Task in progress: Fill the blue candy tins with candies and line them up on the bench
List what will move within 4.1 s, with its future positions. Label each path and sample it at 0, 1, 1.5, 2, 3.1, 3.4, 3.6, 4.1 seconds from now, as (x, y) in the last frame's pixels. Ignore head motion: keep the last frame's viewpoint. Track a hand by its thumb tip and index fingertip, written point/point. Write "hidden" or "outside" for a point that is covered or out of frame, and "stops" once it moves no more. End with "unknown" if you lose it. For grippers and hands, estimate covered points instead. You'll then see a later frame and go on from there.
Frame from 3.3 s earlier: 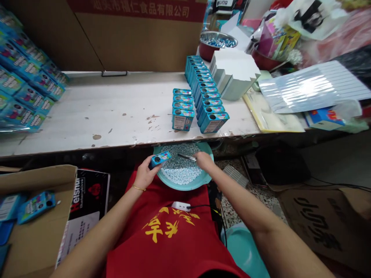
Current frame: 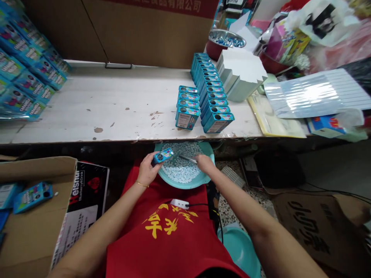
metal scoop: hidden (184, 158) (192, 157) (179, 170) (196, 165) (187, 169) (188, 170) (190, 164)
blue candy tin: (163, 156) (171, 158) (164, 159) (157, 157) (165, 157) (182, 135) (184, 124) (185, 118)
blue candy tin: (188, 97) (188, 97) (188, 97) (188, 97) (188, 97) (188, 97) (188, 97) (185, 90)
blue candy tin: (188, 90) (188, 90) (188, 90) (188, 90) (188, 90) (188, 90) (188, 90) (185, 82)
left hand: (163, 162)/(161, 153) (170, 163)/(170, 154) (163, 165)/(161, 155) (157, 164)/(154, 155) (162, 165)/(163, 155) (181, 142)/(179, 132) (182, 129)/(175, 114) (188, 122)/(172, 103)

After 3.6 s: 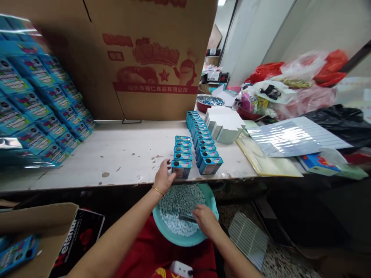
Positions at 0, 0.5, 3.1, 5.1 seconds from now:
metal scoop: (188, 218) (188, 210) (190, 195) (182, 200)
blue candy tin: (181, 168) (182, 161) (185, 130) (185, 130)
blue candy tin: (183, 158) (182, 153) (185, 123) (185, 123)
blue candy tin: (183, 151) (181, 146) (185, 120) (185, 120)
blue candy tin: (183, 144) (181, 140) (184, 118) (184, 118)
blue candy tin: (183, 139) (180, 135) (181, 116) (181, 116)
blue candy tin: (17, 253) hidden outside (160, 198)
left hand: (179, 173)/(173, 160) (184, 165)/(171, 150) outside/(4, 256) (159, 207)/(157, 195)
right hand: (196, 211)/(192, 213) (169, 148)/(171, 137) (202, 201)/(201, 202) (196, 205)/(192, 204)

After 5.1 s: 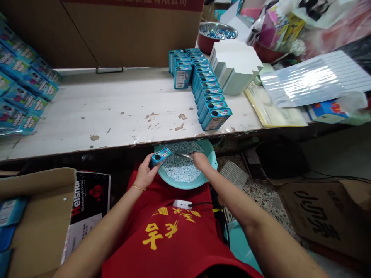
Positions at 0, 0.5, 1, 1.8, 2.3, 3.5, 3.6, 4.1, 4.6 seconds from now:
metal scoop: (184, 156) (182, 170) (185, 158) (192, 155) (182, 170) (194, 156) (183, 163) (186, 168) hidden
blue candy tin: (161, 156) (160, 155) (172, 159) (164, 156) (160, 157) (165, 160) (160, 160) (160, 158) (173, 160)
left hand: (160, 164)/(157, 154) (160, 163)/(156, 153) (169, 165)/(170, 154) (162, 163)/(160, 153) (160, 165)/(157, 155) (162, 167)/(161, 157) (159, 168)/(157, 158) (160, 166)/(157, 156) (169, 166)/(170, 155)
right hand: (197, 159)/(192, 159) (194, 172)/(187, 171) (199, 157)/(191, 159) (202, 158)/(196, 157) (192, 173)/(187, 173) (204, 159)/(197, 158) (194, 164)/(190, 164) (197, 170)/(191, 169) unknown

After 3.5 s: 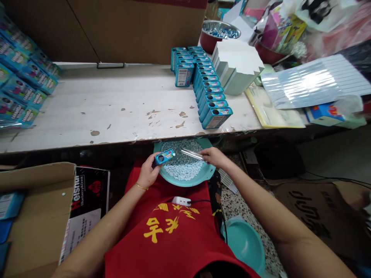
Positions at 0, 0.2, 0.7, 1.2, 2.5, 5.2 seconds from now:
metal scoop: (193, 154) (182, 161) (185, 165) hidden (184, 168) hidden
blue candy tin: (165, 157) (159, 157) (160, 155) (172, 157) (165, 157) hidden
left hand: (161, 164)/(161, 154) (158, 165)/(156, 155) (159, 163)/(156, 153) (168, 164)/(170, 153) (162, 165)/(160, 155) outside
right hand: (202, 157)/(196, 156) (193, 162)/(189, 162) (196, 168)/(189, 166) unknown

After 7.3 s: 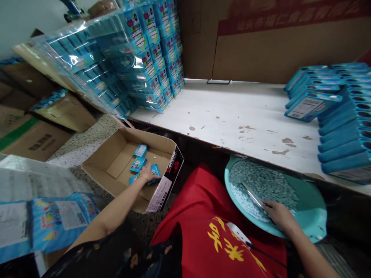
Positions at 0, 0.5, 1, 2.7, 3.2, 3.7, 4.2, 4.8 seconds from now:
metal scoop: (253, 196) (258, 184) (245, 190) (244, 198) (281, 190) (291, 182) (286, 174) (296, 181)
blue candy tin: (154, 172) (158, 165) (162, 154) (220, 170) (239, 163) (251, 170) (259, 176) (246, 171)
right hand: (264, 205)/(260, 203) (272, 197)/(267, 196) (260, 201)/(253, 197) (257, 204)/(250, 202) (300, 204)/(287, 201) (317, 192)/(305, 191) (306, 176)/(296, 174) (323, 191)/(307, 186)

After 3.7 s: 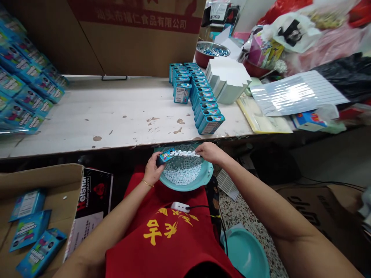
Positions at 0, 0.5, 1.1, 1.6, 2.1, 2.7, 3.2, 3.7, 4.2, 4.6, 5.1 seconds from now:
metal scoop: (187, 154) (181, 150) (188, 152) hidden hidden hidden (186, 156) (177, 173) (183, 160) (181, 158) (182, 163)
blue candy tin: (166, 157) (172, 159) (163, 159) (146, 167) (151, 162) (169, 158) (159, 158) (157, 158) (166, 159) (170, 161) (160, 161)
left hand: (164, 164)/(162, 154) (171, 169)/(170, 157) (168, 168)/(160, 150) (156, 171)/(140, 158) (151, 166)/(145, 157) (168, 163)/(168, 154) (159, 164)/(155, 155) (158, 164)/(152, 156) (165, 164)/(164, 156) (168, 165)/(168, 157) (158, 167)/(154, 159)
right hand: (197, 153)/(194, 155) (188, 147)/(186, 147) (199, 151)/(194, 151) unknown

